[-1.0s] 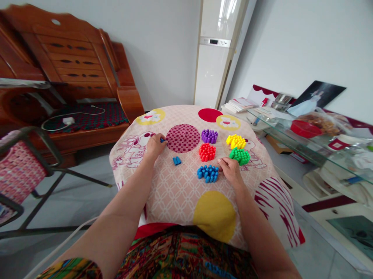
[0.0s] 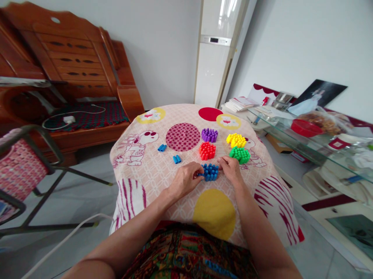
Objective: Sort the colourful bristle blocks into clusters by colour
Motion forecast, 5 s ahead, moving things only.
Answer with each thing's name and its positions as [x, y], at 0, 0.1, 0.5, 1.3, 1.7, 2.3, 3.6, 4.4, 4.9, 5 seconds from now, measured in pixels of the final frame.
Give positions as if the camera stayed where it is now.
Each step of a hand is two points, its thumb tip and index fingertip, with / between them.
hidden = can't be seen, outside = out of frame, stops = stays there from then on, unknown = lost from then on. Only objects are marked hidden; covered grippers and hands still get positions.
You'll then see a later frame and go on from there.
blue bristle block: [177, 159] [177, 159] [177, 159] [193, 168] [207, 180] [205, 181] hidden hidden hidden hidden
blue bristle block: [162, 147] [162, 147] [162, 147] [162, 147] [162, 147] [166, 146] [215, 173] hidden hidden hidden
left hand: [201, 177]/[202, 176] [202, 178]/[203, 176] [194, 164]/[192, 163] [192, 166]/[192, 166] [206, 182]/[207, 183] [170, 146]/[171, 141] [212, 177]/[217, 172] [211, 184]/[215, 176] [212, 184]/[219, 167] [210, 177]/[217, 164]
right hand: [219, 159]/[221, 167] [219, 159]/[221, 166] [219, 159]/[221, 167] [219, 159]/[221, 167] [219, 159]/[222, 167] [219, 159]/[222, 167] [219, 159]/[221, 167] [219, 159]/[221, 167] [251, 153]/[251, 152] [246, 149]/[248, 149]

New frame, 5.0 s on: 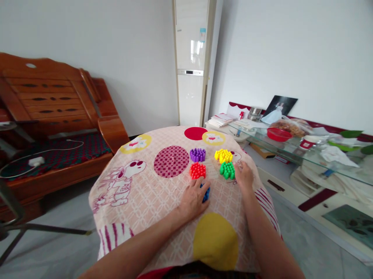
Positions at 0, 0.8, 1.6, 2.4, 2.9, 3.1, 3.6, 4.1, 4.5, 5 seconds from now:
cluster of blue blocks: [205, 193] [175, 150] hidden hidden hidden hidden hidden hidden hidden hidden
cluster of red blocks: [198, 170] [171, 167] [167, 160] hidden hidden hidden hidden hidden hidden hidden
cluster of purple blocks: [198, 155] [191, 151] [179, 156] hidden hidden hidden hidden hidden hidden hidden
cluster of green blocks: [227, 170] [179, 171] [179, 171] [190, 183] [178, 189] hidden hidden hidden hidden hidden
cluster of yellow blocks: [223, 156] [223, 156] [193, 169] [181, 174] [170, 169] [177, 163] [187, 158] stops
left hand: [205, 200]/[210, 184] [175, 141]/[173, 138] [170, 159]/[171, 148] [170, 141]/[174, 140] [157, 136]/[159, 135] [157, 137]/[159, 136] [153, 148]/[154, 146] [156, 186]/[147, 175] [173, 169]/[167, 159] [184, 201]/[181, 181]
right hand: [234, 163]/[236, 163] [190, 157]/[188, 154] [180, 160]/[176, 157] [193, 168]/[190, 166] [167, 203]/[159, 188] [171, 175]/[166, 169] [200, 152]/[198, 149] [204, 151]/[201, 149] [201, 156]/[198, 151] [202, 156]/[200, 153]

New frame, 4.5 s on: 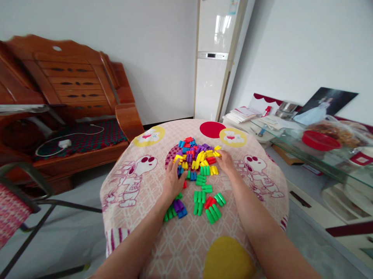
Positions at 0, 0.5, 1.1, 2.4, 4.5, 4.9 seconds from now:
yellow bristle block: [217, 154] [218, 155] [231, 152] [247, 151] stops
yellow bristle block: [214, 170] [214, 170] [214, 170] [214, 170] hidden [227, 158]
left hand: [185, 172]/[180, 159] [195, 210]/[193, 187] [224, 207]/[230, 194] [234, 188]/[241, 178] [241, 195]/[246, 196] [241, 196]/[246, 196]
right hand: [217, 158]/[214, 152] [218, 158]/[217, 154] [231, 155]/[229, 149] [242, 151]/[242, 145] unknown

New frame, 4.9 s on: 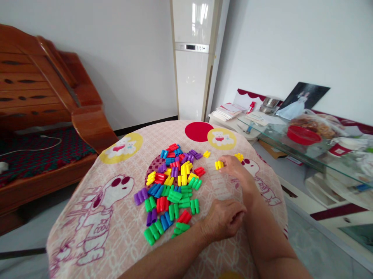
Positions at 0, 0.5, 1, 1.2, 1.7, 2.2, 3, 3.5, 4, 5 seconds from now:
yellow bristle block: [219, 165] [223, 162] [233, 157] [234, 158] [234, 159] [234, 159] hidden hidden hidden hidden
yellow bristle block: hidden hidden hidden [184, 170] [184, 170] [188, 178] [233, 161] [233, 160] [233, 162] hidden
yellow bristle block: hidden hidden hidden hidden hidden [192, 180] [192, 180] [192, 180] [192, 180] [245, 165]
left hand: [240, 215]/[246, 215] [239, 215]/[246, 214] [239, 216]/[246, 214] [239, 216]/[246, 214] [250, 226]/[248, 226] [247, 224]/[246, 225] [244, 222]/[247, 222] [244, 222]/[247, 223] [251, 229]/[247, 228] [247, 224]/[246, 225]
right hand: [222, 168]/[219, 163] [227, 163]/[227, 165] [236, 159]/[236, 159] [234, 159]/[236, 159] [189, 173]/[182, 167] [186, 184]/[179, 180] [238, 159]/[234, 158] [239, 160]/[234, 158] unknown

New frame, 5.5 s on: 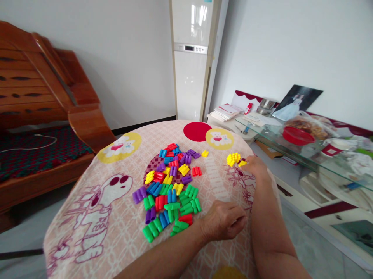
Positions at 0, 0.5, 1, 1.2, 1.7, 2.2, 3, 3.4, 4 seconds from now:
yellow bristle block: [184, 169] [184, 169] [184, 169] [184, 169] [186, 173] [187, 177] [237, 155] [238, 166] [239, 163]
left hand: [243, 220]/[243, 221] [242, 220]/[241, 221] [242, 221]/[241, 221] [241, 232]/[237, 232] [242, 247]/[236, 241] [242, 247]/[237, 242] [242, 241]/[234, 239] stops
right hand: [241, 167]/[245, 164] [244, 158]/[242, 162] [243, 156]/[239, 162] [239, 150]/[237, 150] [189, 177]/[183, 173] [191, 179]/[188, 177] [240, 156]/[237, 154] [243, 164]/[242, 162] [240, 168]/[242, 172]

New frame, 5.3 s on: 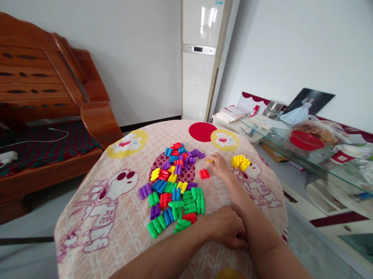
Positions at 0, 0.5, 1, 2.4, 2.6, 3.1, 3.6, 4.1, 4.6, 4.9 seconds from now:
yellow bristle block: [210, 161] [231, 154] [251, 169] [249, 168] [249, 168] hidden hidden hidden hidden hidden
yellow bristle block: [182, 187] [182, 187] [182, 187] [181, 178] [180, 180] [193, 176] [202, 170] [197, 174] [198, 172] [196, 175]
right hand: [210, 163]/[205, 161] [235, 154]/[231, 151] [255, 163]/[253, 166] [191, 179]/[182, 172] [188, 182]/[177, 175] [192, 181]/[190, 173] [201, 173]/[200, 167] [202, 171]/[196, 173] [199, 172]/[194, 170] [201, 173]/[192, 173]

